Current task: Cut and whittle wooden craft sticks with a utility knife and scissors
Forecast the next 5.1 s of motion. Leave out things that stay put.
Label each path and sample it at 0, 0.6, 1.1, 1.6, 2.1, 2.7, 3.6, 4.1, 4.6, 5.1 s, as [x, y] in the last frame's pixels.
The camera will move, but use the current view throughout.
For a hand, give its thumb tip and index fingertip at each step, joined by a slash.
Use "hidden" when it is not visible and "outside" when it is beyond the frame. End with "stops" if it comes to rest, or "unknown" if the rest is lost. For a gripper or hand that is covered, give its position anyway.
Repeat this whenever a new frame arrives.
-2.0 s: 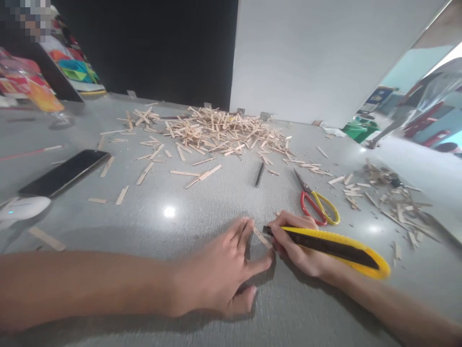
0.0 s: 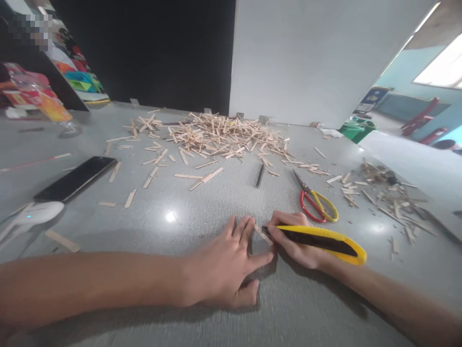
yellow and black utility knife: [320, 241] [329, 236] [320, 236] [318, 236] [316, 237] [318, 238] [317, 241] [316, 238] [323, 242] [323, 244]
right hand: [267, 226]/[278, 240] [272, 219]/[276, 233] [266, 225]/[271, 234] [265, 224]/[271, 234] [265, 225]/[270, 234] [267, 223]/[276, 238] [265, 228]/[269, 233] [265, 226]/[272, 236] [267, 227]/[280, 240] [268, 227]/[278, 240]

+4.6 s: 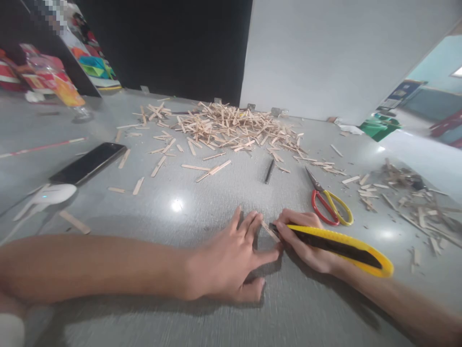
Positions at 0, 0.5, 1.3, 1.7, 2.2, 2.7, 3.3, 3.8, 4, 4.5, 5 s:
yellow and black utility knife: [336, 246] [337, 248] [335, 255] [335, 252] [330, 236] [327, 232] [326, 234] [326, 239] [325, 242] [327, 247] [329, 247]
left hand: [265, 283]/[283, 247] [263, 283]/[281, 245] [265, 283]/[279, 238] [265, 283]/[277, 238] [266, 284]/[278, 242] [266, 285]/[279, 241] [264, 284]/[280, 241] [264, 284]/[282, 243] [265, 282]/[278, 242] stops
right hand: [275, 224]/[288, 239] [276, 225]/[286, 239] [280, 230]/[275, 230] [279, 225]/[275, 223] [273, 221]/[275, 228] [272, 221]/[268, 223] [272, 222]/[268, 223] [272, 222]/[268, 225] [271, 225]/[272, 230] [272, 225]/[278, 234] [273, 225]/[283, 236]

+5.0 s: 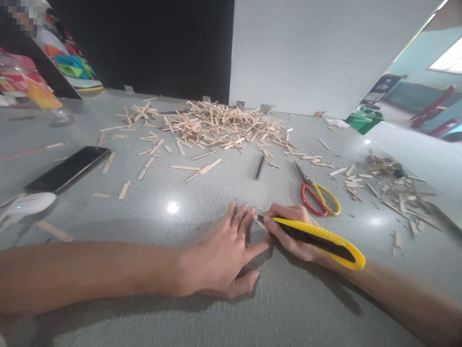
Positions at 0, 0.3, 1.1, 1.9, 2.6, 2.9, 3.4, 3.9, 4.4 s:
yellow and black utility knife: [315, 238] [319, 239] [314, 229] [312, 232] [318, 235] [318, 231] [312, 200] [299, 191] [294, 201]
wooden craft stick: [260, 223] [261, 224] [260, 223] [260, 223] [261, 224] [261, 224] [258, 218] [250, 211] [251, 218]
left hand: [259, 275]/[269, 236] [259, 272]/[271, 235] [259, 276]/[271, 237] [258, 276]/[269, 239] [260, 276]/[272, 238] [260, 275]/[273, 238] [246, 220]/[249, 221] [254, 216]/[246, 231] [251, 221]/[239, 234]
right hand: [263, 221]/[273, 231] [264, 221]/[276, 232] [263, 218]/[266, 224] [261, 219]/[268, 228] [263, 218]/[275, 231] [264, 216]/[277, 233] [268, 207]/[266, 209] [295, 193]/[283, 187] [293, 212]/[296, 215]

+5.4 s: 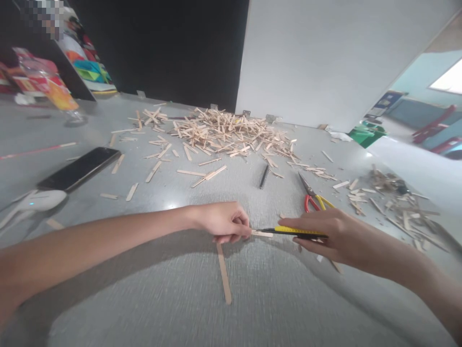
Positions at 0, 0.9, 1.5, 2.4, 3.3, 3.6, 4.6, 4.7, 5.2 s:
yellow and black utility knife: [297, 232] [295, 242] [293, 235] [295, 238] [291, 232] [292, 230] [288, 244] [287, 238] [288, 254]
wooden craft stick: [258, 233] [257, 236] [257, 234] [262, 222] [259, 226] [259, 224] [260, 226] [259, 223] [265, 231]
left hand: [258, 239]/[244, 244] [251, 238]/[242, 245] [253, 238]/[243, 243] [257, 224]/[249, 237] [249, 226]/[241, 240] [247, 227]/[241, 239] [245, 228]/[238, 239] [246, 228]/[239, 239] [249, 231]/[241, 244]
right hand: [300, 237]/[277, 226] [293, 242]/[298, 248] [290, 240]/[289, 235] [311, 241]/[296, 234] [292, 233]/[292, 235] [295, 231]/[293, 235] [304, 234]/[299, 237] [302, 236]/[299, 240] [282, 253]/[284, 263]

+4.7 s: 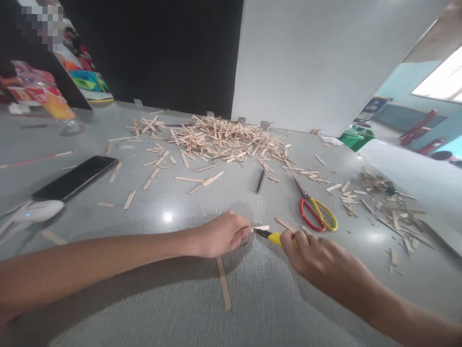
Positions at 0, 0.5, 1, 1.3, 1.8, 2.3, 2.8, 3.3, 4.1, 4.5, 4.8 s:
yellow and black utility knife: [284, 242] [285, 258] [282, 254] [287, 255] [283, 250] [275, 247] [274, 242] [279, 261] [284, 242] [281, 242] [279, 243]
wooden craft stick: [257, 228] [262, 235] [260, 231] [263, 235] [260, 233] [256, 227] [253, 223] [250, 213] [253, 237] stops
left hand: [244, 234]/[237, 244] [247, 236]/[239, 249] [252, 232]/[239, 247] [252, 235]/[239, 246] [249, 233]/[240, 246] [248, 227]/[237, 241] [244, 224]/[229, 230] [244, 221]/[232, 228] [250, 237]/[237, 250] stops
right hand: [298, 240]/[295, 244] [279, 257]/[282, 267] [283, 260]/[283, 271] [283, 258]/[289, 268] [289, 252]/[285, 261] [287, 258]/[278, 262] [274, 245]/[277, 251] [285, 265]/[279, 268] [279, 246]/[286, 253] stops

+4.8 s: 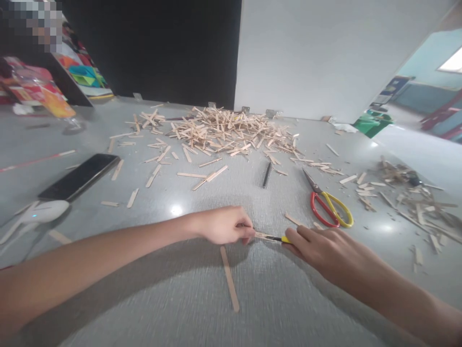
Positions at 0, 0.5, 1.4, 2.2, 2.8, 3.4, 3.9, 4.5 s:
yellow and black utility knife: [289, 241] [287, 236] [289, 239] [285, 232] [281, 237] [280, 239] [293, 243] [289, 230]
left hand: [256, 236]/[243, 247] [255, 235]/[243, 248] [247, 236]/[241, 248] [249, 235]/[240, 248] [247, 236]/[240, 248] [248, 236]/[240, 247] [252, 232]/[244, 245] [250, 228]/[239, 240]
right hand: [290, 245]/[297, 251] [300, 233]/[296, 243] [301, 229]/[299, 240] [289, 234]/[292, 240] [301, 234]/[296, 246] [300, 233]/[294, 245] [312, 245]/[293, 238] [291, 231]/[295, 236]

